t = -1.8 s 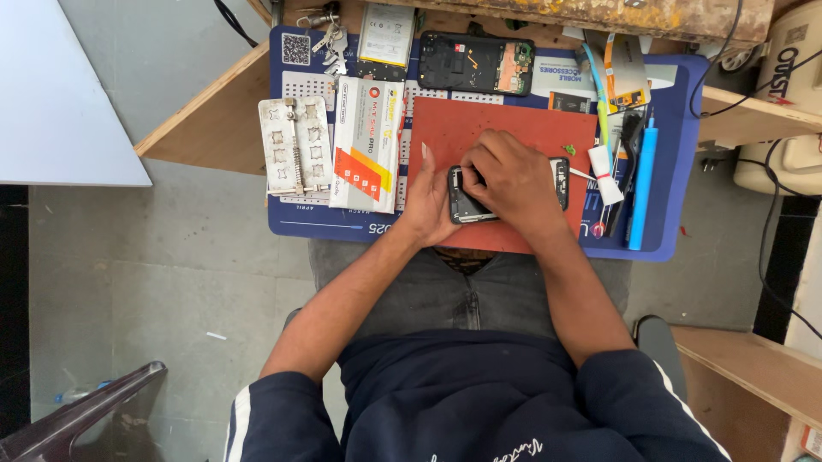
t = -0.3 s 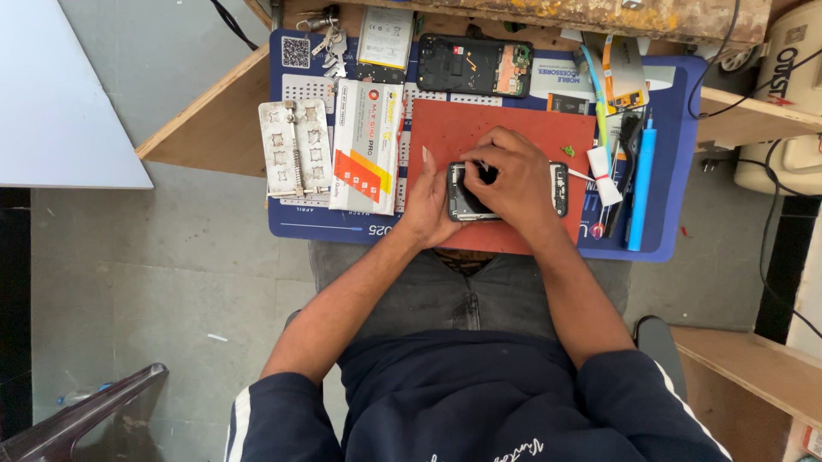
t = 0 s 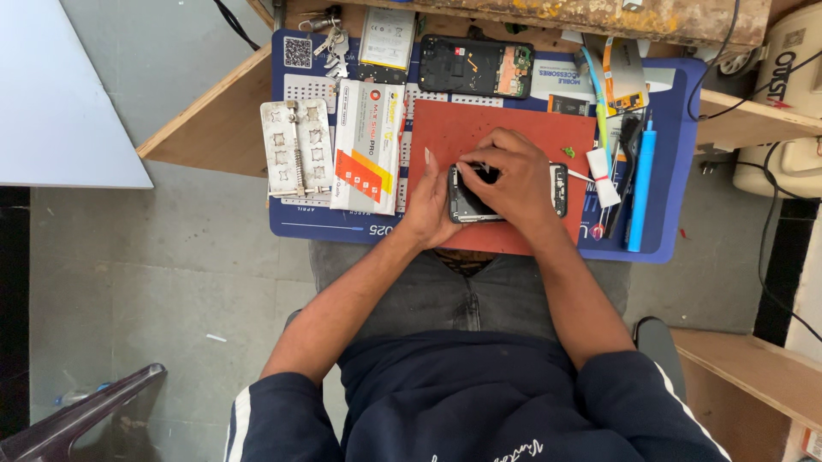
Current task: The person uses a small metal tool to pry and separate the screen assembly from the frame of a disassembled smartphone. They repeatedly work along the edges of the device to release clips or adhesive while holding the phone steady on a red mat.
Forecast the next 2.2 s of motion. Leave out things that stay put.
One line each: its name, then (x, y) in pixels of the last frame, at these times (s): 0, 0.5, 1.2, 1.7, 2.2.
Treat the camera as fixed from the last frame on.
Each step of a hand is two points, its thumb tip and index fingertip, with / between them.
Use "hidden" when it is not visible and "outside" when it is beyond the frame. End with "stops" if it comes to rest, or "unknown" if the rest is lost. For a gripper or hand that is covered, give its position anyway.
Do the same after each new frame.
black phone frame with silver plate: (507, 193) (505, 205) (492, 212) (492, 199) (499, 232)
left hand: (428, 158)/(487, 165) (428, 169)/(481, 170) (410, 174)/(466, 180) (413, 158)/(469, 174) (414, 184)/(476, 199)
right hand: (467, 172)/(471, 162) (465, 179)/(463, 169) (446, 187)/(446, 181) (453, 170)/(457, 169) (459, 195)/(463, 195)

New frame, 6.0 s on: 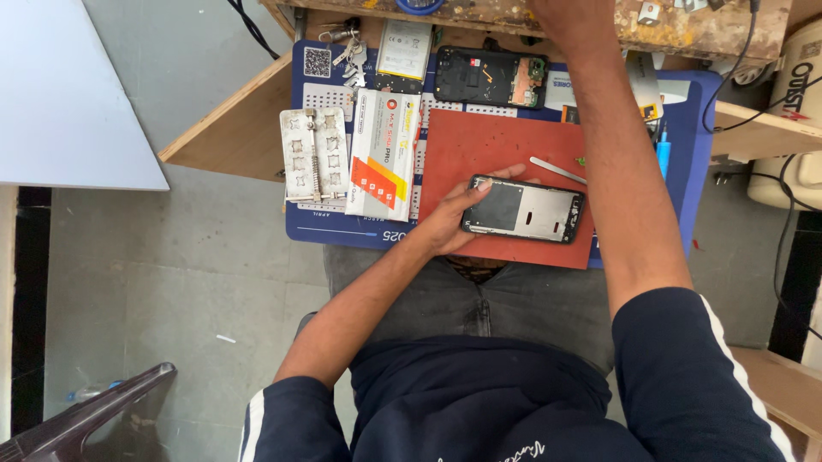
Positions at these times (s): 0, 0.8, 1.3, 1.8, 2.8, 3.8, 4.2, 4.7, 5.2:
black phone frame with silver plate: (523, 209) (533, 204) (532, 198) (534, 179) (533, 181) (526, 140) (514, 145) (494, 159) (493, 156)
flat metal pry tool: (561, 172) (561, 172) (561, 172) (561, 172) (567, 134) hidden hidden hidden (595, 127)
left hand: (488, 181)/(523, 169) (501, 176)/(534, 164) (497, 172)/(528, 162) (501, 152)/(535, 141) (503, 151)/(538, 143) (488, 145)/(504, 111) (436, 114)/(519, 108) (472, 120)/(528, 127) (466, 128)/(508, 150)

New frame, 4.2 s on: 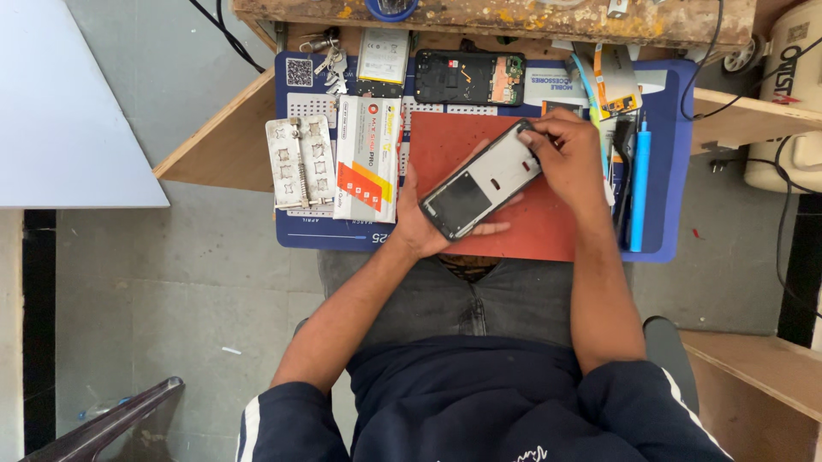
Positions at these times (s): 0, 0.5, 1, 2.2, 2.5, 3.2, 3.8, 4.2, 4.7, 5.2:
black phone frame with silver plate: (483, 180) (465, 193) (464, 190) (471, 182) (467, 183) (471, 183) (471, 185) stops
left hand: (401, 158)/(485, 144) (440, 156)/(497, 160) (436, 164)/(479, 183) (442, 165)/(470, 178) (441, 160)/(468, 179) (444, 165)/(460, 184) (444, 164)/(462, 183) (444, 165)/(470, 182) (446, 166)/(475, 186) (445, 166)/(474, 189)
right hand: (524, 135)/(526, 129) (509, 135)/(500, 119) (450, 194)/(439, 184) (424, 224)/(424, 216) (423, 224)/(423, 216) (424, 221)/(426, 213) (425, 216)/(426, 210) (427, 215)/(428, 208) stops

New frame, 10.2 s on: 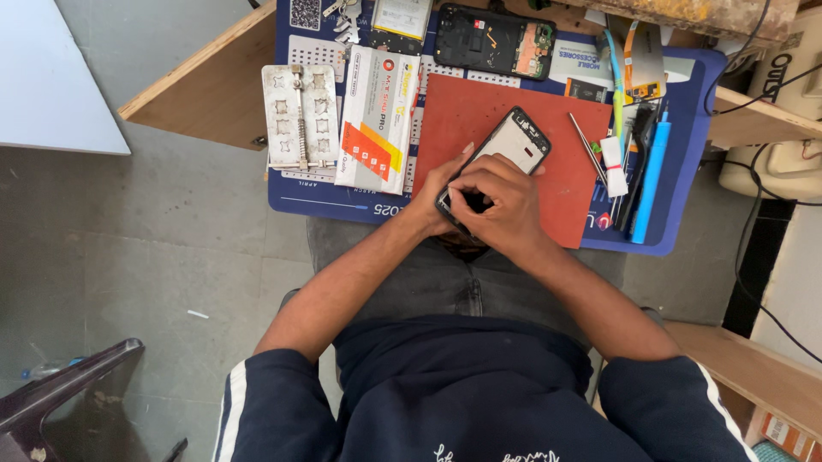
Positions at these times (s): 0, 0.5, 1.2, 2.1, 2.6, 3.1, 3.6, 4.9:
left hand: (463, 147)/(493, 169) (466, 144)/(494, 167) (473, 150)/(500, 175) (472, 150)/(501, 167) (471, 146)/(510, 169) (474, 157)/(502, 167) (472, 156)/(502, 163) (473, 161)/(501, 176)
right hand: (452, 191)/(458, 185) (459, 185)/(462, 179) (462, 198)/(457, 185) (486, 194)/(487, 185) (487, 167)/(488, 150) (463, 184)/(458, 172) (461, 185)/(456, 171) (474, 186)/(475, 179)

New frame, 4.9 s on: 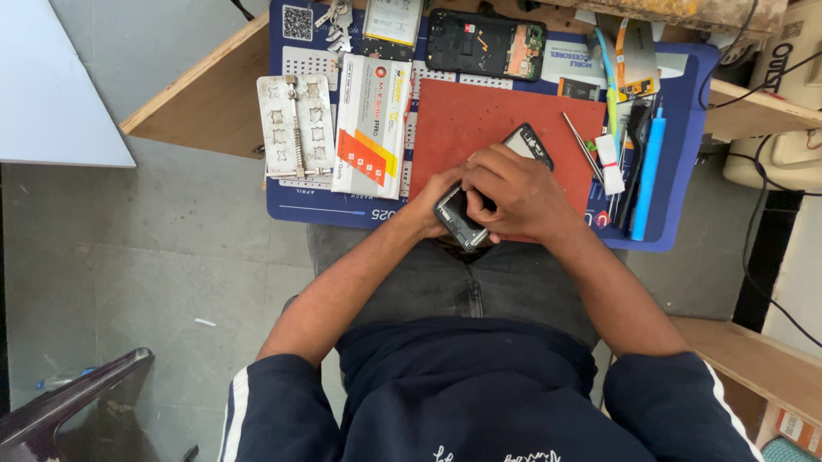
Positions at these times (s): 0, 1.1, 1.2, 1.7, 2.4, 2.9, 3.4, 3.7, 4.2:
left hand: (471, 164)/(499, 178) (470, 160)/(500, 172) (470, 159)/(500, 173) (472, 165)/(499, 177) (471, 163)/(499, 179) (471, 148)/(513, 174) (468, 148)/(513, 172) stops
right hand: (472, 189)/(472, 183) (465, 188)/(455, 176) (463, 191)/(455, 179) (462, 192)/(464, 184) (481, 191)/(479, 184) (518, 166)/(521, 162) (511, 142)/(495, 114) (474, 174)/(463, 168) (467, 179)/(461, 174)

